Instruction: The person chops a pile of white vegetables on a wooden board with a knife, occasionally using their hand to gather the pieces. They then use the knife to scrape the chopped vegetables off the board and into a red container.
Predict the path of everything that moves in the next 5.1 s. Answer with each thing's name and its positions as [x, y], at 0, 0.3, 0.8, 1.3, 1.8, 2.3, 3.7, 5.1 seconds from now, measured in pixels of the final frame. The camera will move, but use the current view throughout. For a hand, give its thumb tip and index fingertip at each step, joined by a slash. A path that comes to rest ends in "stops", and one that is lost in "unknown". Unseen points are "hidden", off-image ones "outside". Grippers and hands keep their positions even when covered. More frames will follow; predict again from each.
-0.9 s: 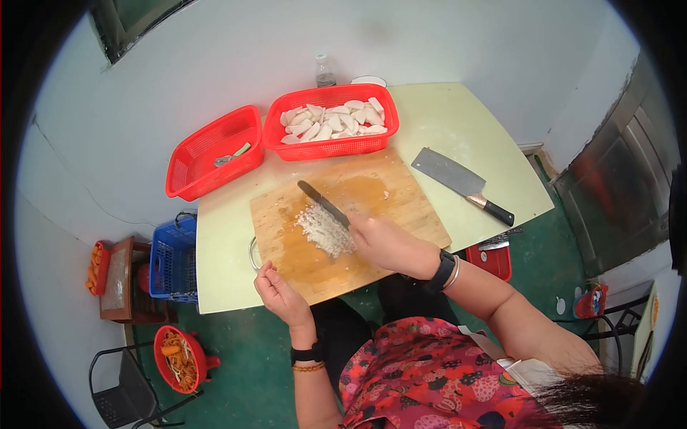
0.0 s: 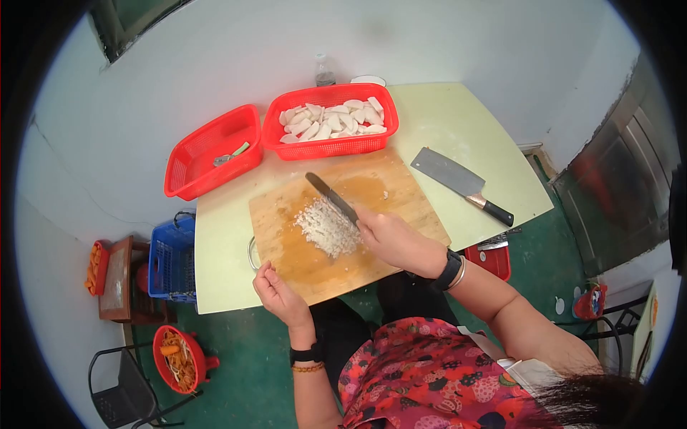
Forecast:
black kitchen knife: [335, 199] [334, 199] [330, 205] [320, 214] [315, 220] [306, 220] [321, 219] [321, 217]
right hand: [362, 225]/[362, 222] [361, 226]/[358, 216] [357, 228]/[357, 224] [346, 236]/[348, 231] [340, 245]/[339, 235] [337, 252]/[336, 240] [350, 248]/[346, 236] [350, 241]/[345, 231]

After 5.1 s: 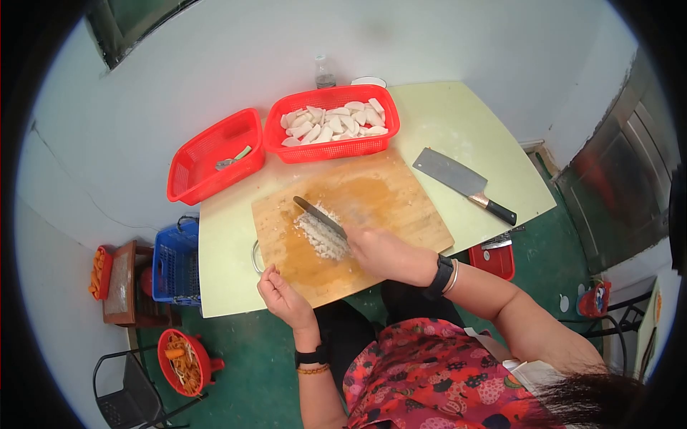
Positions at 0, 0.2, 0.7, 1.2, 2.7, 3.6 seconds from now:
black kitchen knife: [324, 220] [332, 209] [341, 216] [360, 235] [348, 195] [322, 224]
left hand: [271, 275]/[274, 266] [276, 275]/[271, 265] [369, 274]/[350, 239] [350, 250]/[330, 219] [284, 238]/[309, 225] [307, 268]/[275, 227]
right hand: [353, 243]/[349, 233] [358, 231]/[349, 227] [370, 235]/[352, 233] [392, 249]/[374, 250] [378, 212]/[377, 207] [376, 245]/[356, 226]

